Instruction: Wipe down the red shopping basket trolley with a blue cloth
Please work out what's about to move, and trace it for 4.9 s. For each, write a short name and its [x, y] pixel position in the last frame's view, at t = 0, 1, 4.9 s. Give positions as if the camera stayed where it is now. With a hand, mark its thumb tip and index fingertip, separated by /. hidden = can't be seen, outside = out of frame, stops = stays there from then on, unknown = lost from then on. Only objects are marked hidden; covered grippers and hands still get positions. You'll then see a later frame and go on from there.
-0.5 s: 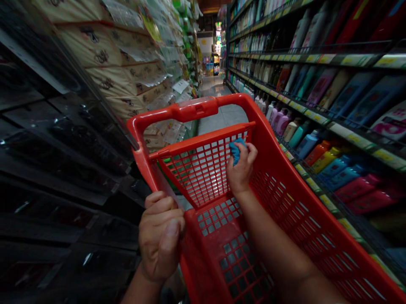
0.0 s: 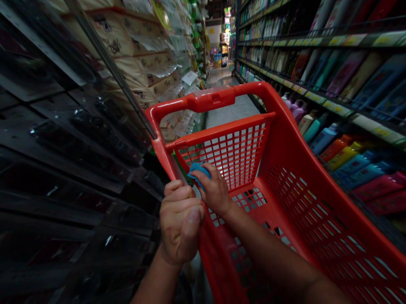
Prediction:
red shopping basket trolley: [244, 193] [240, 200] [259, 207]
blue cloth: [198, 172] [251, 160] [242, 192]
right hand: [212, 176]/[203, 166] [243, 169]/[242, 159] [240, 188]/[242, 179]

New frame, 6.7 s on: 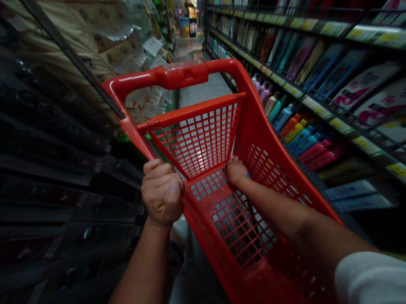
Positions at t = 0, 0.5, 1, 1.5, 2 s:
red shopping basket trolley: [219, 176] [217, 173] [215, 175] [213, 177] [210, 178]
blue cloth: [228, 171] [198, 201] [211, 201] [236, 180] [232, 195]
left hand: [176, 183]/[178, 202] [171, 185]/[173, 203] [169, 188]/[170, 206] [168, 189]/[169, 207] [171, 194]/[174, 207]
right hand: [231, 168]/[229, 166] [209, 200]/[205, 195] [221, 200]/[217, 198] [235, 186]/[232, 184] [237, 202]/[231, 198]

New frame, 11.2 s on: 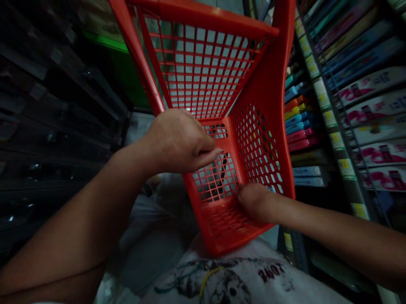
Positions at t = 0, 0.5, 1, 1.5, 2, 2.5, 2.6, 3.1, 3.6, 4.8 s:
red shopping basket trolley: [219, 122] [229, 131] [235, 125] [236, 129] [236, 131] [225, 132] [224, 134] [228, 125] [222, 119] [239, 131]
blue cloth: hidden hidden hidden hidden [264, 191] [267, 148] [258, 194] hidden hidden [316, 65]
left hand: [215, 148]/[194, 154] [221, 220]/[214, 220] [214, 205]/[216, 207] [223, 197]/[225, 199] [226, 213]/[209, 216] [203, 245]/[192, 235] [203, 247]/[190, 238] [226, 274]/[202, 237] [211, 237]/[191, 225] [213, 215]/[194, 218]

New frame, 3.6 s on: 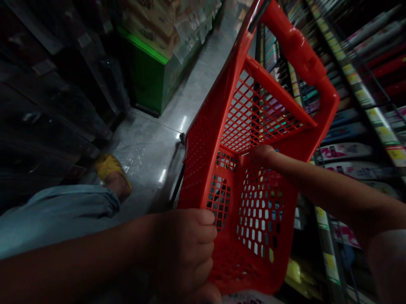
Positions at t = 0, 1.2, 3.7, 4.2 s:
red shopping basket trolley: [244, 156] [259, 172] hidden [273, 163]
blue cloth: hidden [323, 133] [230, 155] [211, 160]
left hand: [219, 300]/[191, 274] [220, 264]/[197, 266] unknown
right hand: [249, 167]/[249, 170] [314, 149]/[309, 140] [222, 161]/[220, 153] [210, 170]/[208, 161]

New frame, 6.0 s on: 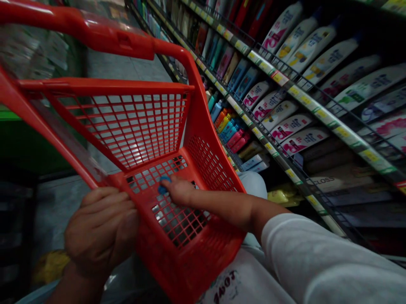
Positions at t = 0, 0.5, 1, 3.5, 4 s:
red shopping basket trolley: [165, 165] [151, 167] hidden [143, 185] [126, 191]
blue cloth: [164, 185] [175, 181] [163, 226] hidden hidden
left hand: [139, 211]/[137, 232] [133, 226]/[134, 239] unknown
right hand: [170, 201]/[163, 192] [174, 198]/[168, 193] [174, 219]/[164, 215] unknown

